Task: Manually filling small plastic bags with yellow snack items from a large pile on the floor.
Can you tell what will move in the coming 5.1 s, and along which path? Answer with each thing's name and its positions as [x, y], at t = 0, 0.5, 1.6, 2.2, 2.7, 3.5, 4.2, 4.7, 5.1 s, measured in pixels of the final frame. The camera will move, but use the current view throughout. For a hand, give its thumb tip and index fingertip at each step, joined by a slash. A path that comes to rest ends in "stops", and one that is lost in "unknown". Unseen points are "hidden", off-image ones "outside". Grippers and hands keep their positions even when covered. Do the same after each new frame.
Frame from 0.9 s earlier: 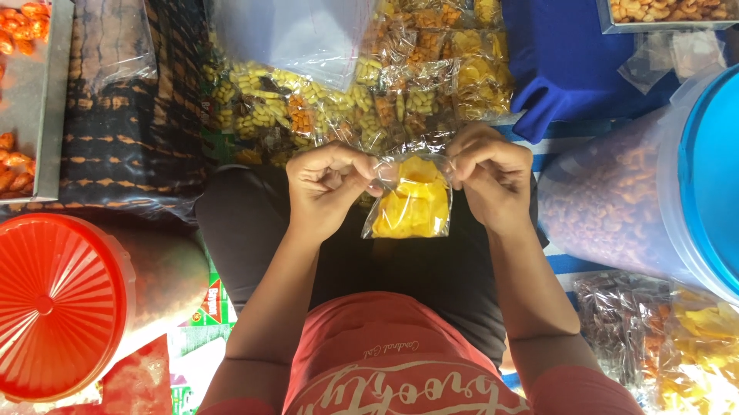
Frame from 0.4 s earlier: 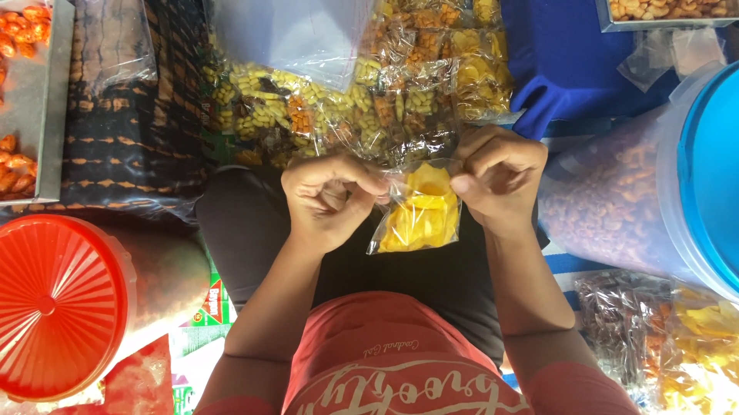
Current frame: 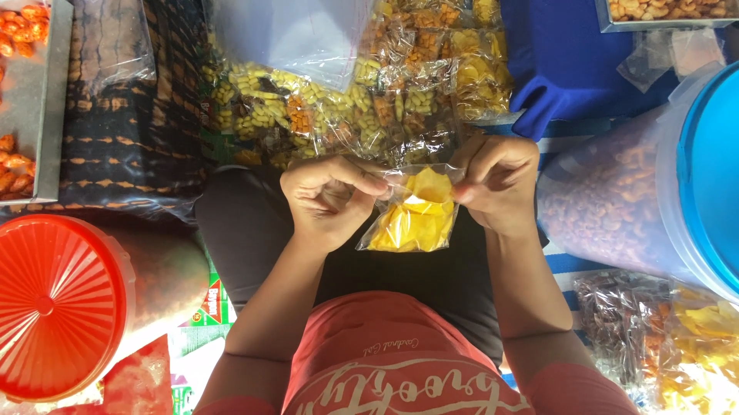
small clear bag of yellow chips: [415, 213] [413, 202] [414, 143] [410, 172] [487, 106] [419, 119] [368, 133] [356, 135] [353, 143]
left hand: [375, 187]/[378, 192] [386, 186]/[376, 178] [373, 144]/[393, 142] [396, 188]/[388, 152] [368, 157]/[358, 142] [453, 151]/[447, 112] [469, 178]/[470, 131] [324, 135]/[314, 124] [326, 125]/[331, 127]
right hand: [451, 193]/[478, 184] [459, 177]/[523, 147] [391, 190]/[400, 200] [394, 200]/[408, 174] [483, 109]/[509, 98] [430, 136]/[424, 110] [354, 145]/[347, 135] [374, 134]/[365, 129] [408, 156]/[369, 124]

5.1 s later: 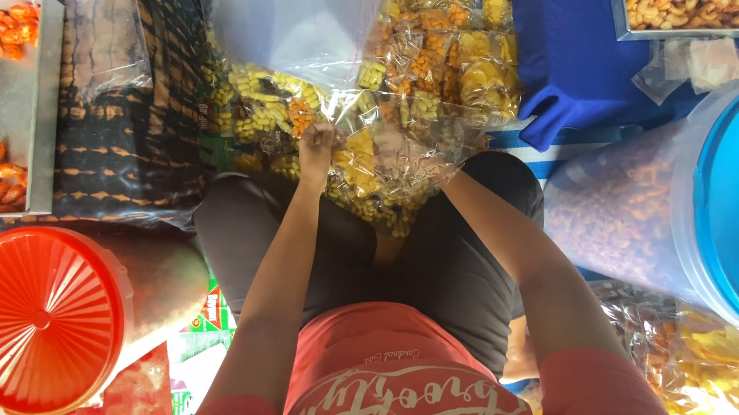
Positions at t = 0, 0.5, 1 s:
left hand: [332, 127]/[337, 129] [382, 157]/[364, 124] [392, 154]/[383, 122]
right hand: [415, 161]/[375, 126] [374, 167]/[368, 142] [473, 78]/[432, 97]

